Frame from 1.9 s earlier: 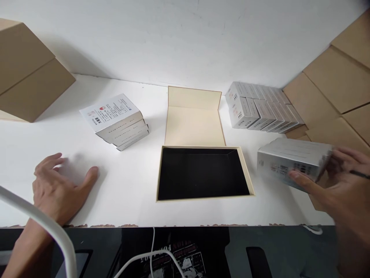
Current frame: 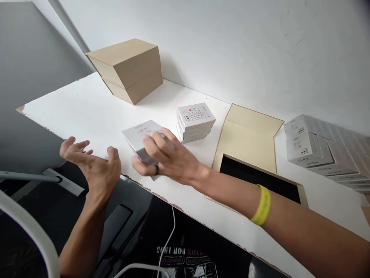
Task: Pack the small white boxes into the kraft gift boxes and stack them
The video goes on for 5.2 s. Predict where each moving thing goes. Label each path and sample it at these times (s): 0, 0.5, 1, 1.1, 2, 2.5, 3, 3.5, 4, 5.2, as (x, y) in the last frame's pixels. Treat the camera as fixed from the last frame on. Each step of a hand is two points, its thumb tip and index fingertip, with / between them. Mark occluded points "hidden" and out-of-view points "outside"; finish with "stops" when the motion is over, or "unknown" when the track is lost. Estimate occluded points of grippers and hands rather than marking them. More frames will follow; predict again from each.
bunch of small white boxes: (145, 143) (142, 107) (145, 109) stops
small white box: (196, 116) (196, 116) (196, 116) (196, 116) (195, 115) (290, 194) (244, 199) (236, 193) (236, 193) hidden
small white box: (198, 130) (198, 130) (198, 130) (198, 130) (198, 130) (198, 130) (198, 130) (201, 122) (249, 149) (230, 195)
small white box: (197, 134) (197, 134) (197, 134) (197, 134) (197, 134) (197, 134) (197, 134) (197, 134) (197, 134) (196, 123)
left hand: (112, 156)/(85, 143) (137, 161)/(116, 155) (144, 150)/(122, 141) (147, 144)/(121, 130) (189, 135)/(181, 105) (291, 216)/(307, 187) (271, 218)/(254, 201) (197, 136)/(194, 108) (242, 173)/(254, 125) (195, 138)/(192, 112)
right hand: (155, 153)/(136, 159) (138, 121)/(129, 115) (162, 156)/(161, 140) (206, 179)/(210, 171) (276, 238)/(282, 248) (288, 239)/(295, 248) (286, 238)/(292, 245) (285, 238)/(294, 248) (283, 237)/(293, 247) (282, 239)/(295, 250)

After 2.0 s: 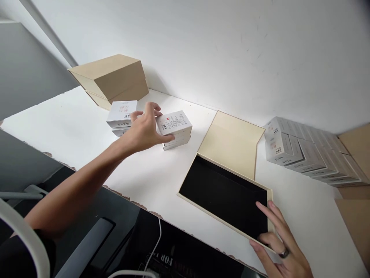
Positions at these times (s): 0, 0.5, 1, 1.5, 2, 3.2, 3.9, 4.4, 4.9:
small white box: (174, 124) (247, 193) (221, 202) (211, 197) (211, 197) hidden hidden hidden hidden
small white box: (180, 135) (180, 135) (180, 135) (180, 129) (208, 153) (211, 200) stops
small white box: (180, 140) (180, 140) (180, 140) (180, 140) (180, 140) (178, 131) (235, 169) (230, 172) (260, 223)
left hand: (170, 143)/(160, 115) (248, 215)/(260, 186) (242, 219)/(232, 204) (178, 143)/(175, 117) (207, 177)/(212, 131) (177, 145)/(173, 120) (244, 196)/(241, 162) (229, 195)/(245, 159) (256, 222)/(266, 202)
right hand: (254, 240)/(260, 250) (265, 240)/(271, 249) (263, 239)/(268, 245) (263, 239)/(269, 249) (262, 238)/(270, 248) (261, 241)/(271, 250) (260, 240)/(271, 250) (259, 235)/(272, 247) (258, 233)/(298, 231)

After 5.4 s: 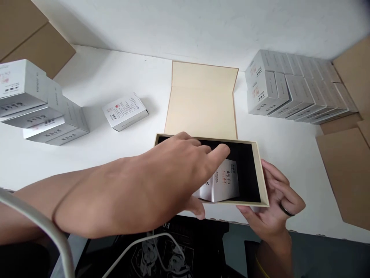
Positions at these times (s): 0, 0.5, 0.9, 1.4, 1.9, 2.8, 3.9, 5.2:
small white box: (203, 190) (203, 190) (203, 190) (203, 190) (203, 190) (203, 190) (193, 181) (195, 181)
small white box: (225, 181) (233, 177) (231, 178) (231, 178) (231, 178) (231, 178) hidden hidden
small white box: (125, 111) (125, 111) (125, 111) (115, 112) (135, 112) (211, 169) (225, 177) (223, 180)
left hand: (198, 205)/(205, 169) (212, 178)/(215, 174) (146, 124)/(126, 97) (122, 125)/(97, 85) (138, 124)/(125, 105) (178, 187)/(194, 170) (182, 197)/(197, 160) (175, 206)/(198, 175)
right hand: (229, 199)/(271, 181) (234, 195)/(270, 180) (234, 194)/(273, 180) (234, 195)/(269, 181) (234, 195)/(263, 183) (231, 194)/(262, 179) (215, 203)/(208, 175) (219, 197)/(221, 185)

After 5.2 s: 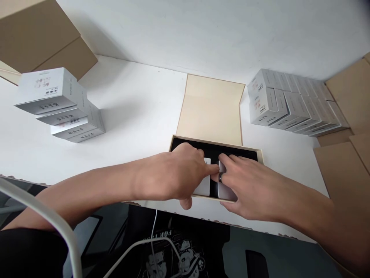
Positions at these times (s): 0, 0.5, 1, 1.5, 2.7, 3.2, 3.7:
kraft gift box with hinged lid: (216, 164) (216, 164) (216, 164) (216, 164) (232, 180) (214, 175) (214, 174)
small white box: (202, 182) (203, 184) (202, 184) (189, 177) hidden hidden hidden
left hand: (183, 204)/(204, 177) (186, 206)/(204, 184) (189, 207)/(207, 174) (183, 201)/(196, 173) (126, 162)/(154, 160) (158, 216)/(169, 143) (163, 204)/(177, 141)
right hand: (223, 199)/(226, 189) (220, 201)/(219, 189) (221, 201)/(224, 193) (220, 211)/(216, 188) (267, 230)/(262, 213) (222, 217)/(238, 224) (241, 205)/(270, 207)

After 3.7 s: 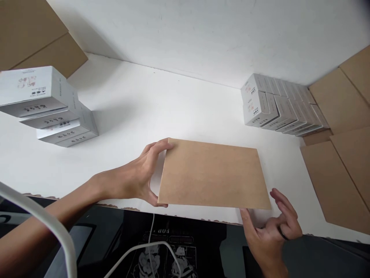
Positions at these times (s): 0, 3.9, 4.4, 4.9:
bunch of small white boxes: (49, 106) (49, 106) (43, 109) (70, 108)
kraft gift box with hinged lid: (213, 175) outside stops
right hand: (238, 204)/(266, 204) (252, 119)/(280, 115) unknown

